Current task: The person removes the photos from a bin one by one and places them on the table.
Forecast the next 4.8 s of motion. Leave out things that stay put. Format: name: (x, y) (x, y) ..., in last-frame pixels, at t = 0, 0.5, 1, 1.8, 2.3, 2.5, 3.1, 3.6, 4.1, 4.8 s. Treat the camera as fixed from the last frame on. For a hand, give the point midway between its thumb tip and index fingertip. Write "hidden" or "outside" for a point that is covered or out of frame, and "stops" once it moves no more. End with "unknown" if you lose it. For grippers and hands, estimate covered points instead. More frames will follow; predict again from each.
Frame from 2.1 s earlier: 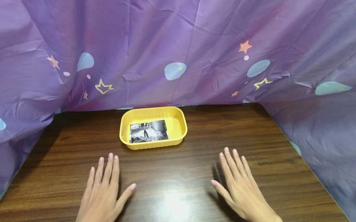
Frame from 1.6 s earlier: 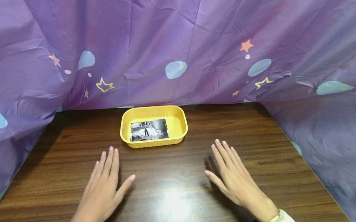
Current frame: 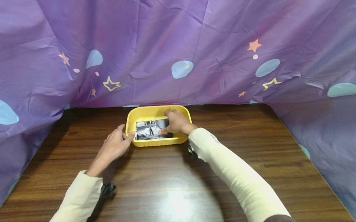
black-and-white photo of a woman in a wide white gown: (154, 129) (154, 129) (154, 129) (155, 126) (158, 122) (161, 120) (175, 129) (180, 150) (181, 164) (180, 165)
right hand: (167, 123) (169, 128) (169, 125) (171, 119) (174, 113) (178, 110) (194, 119) (200, 140) (199, 154) (199, 156)

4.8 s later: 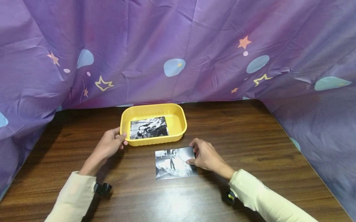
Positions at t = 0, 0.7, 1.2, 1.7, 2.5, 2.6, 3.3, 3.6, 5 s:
black-and-white portrait photo of a couple: (149, 128) (149, 128) (149, 128) (149, 128) (145, 127) (146, 126) (148, 125) (150, 124) (186, 105)
right hand: (194, 153) (193, 151) (182, 120) (168, 117) (163, 126) (163, 126) (167, 120) (168, 117) (206, 104)

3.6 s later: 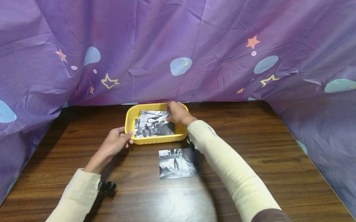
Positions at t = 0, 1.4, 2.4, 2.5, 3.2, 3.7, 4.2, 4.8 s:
black-and-white portrait photo of a couple: (157, 123) (194, 105) (204, 121) (204, 122) (205, 127) stops
right hand: (173, 116) (212, 104) (218, 125) (218, 126) (218, 133) (218, 134) (218, 134) (206, 108)

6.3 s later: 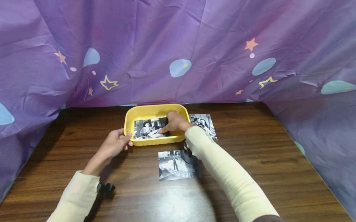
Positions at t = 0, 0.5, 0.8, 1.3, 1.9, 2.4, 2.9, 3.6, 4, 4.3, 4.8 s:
black-and-white photo of people at a bedside: (152, 128) (151, 129) (152, 129) (153, 127) (156, 124) (168, 117) (189, 120) (217, 139) (221, 151) (221, 157) (221, 159)
right hand: (168, 128) (168, 131) (169, 132) (172, 122) (177, 113) (186, 107) (208, 109) (233, 127) (236, 138) (236, 145) (235, 149)

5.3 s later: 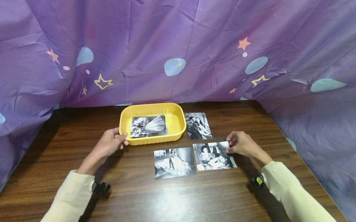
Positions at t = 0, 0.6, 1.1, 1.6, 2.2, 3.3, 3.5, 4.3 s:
black-and-white photo of a woman in a striped skirt: (149, 126) (149, 126) (149, 126) (149, 126) (149, 126) (148, 125) (149, 124) (155, 117)
right hand: (230, 147) (228, 139) (203, 118) (177, 113) (165, 122) (166, 124) (167, 121) (175, 111)

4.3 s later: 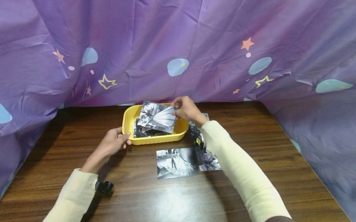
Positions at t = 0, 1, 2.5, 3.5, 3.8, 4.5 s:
black-and-white photo of a woman in a striped skirt: (158, 117) (203, 112) (227, 125) stops
right hand: (177, 111) (223, 112) (242, 134) (240, 128) (225, 111) (170, 111)

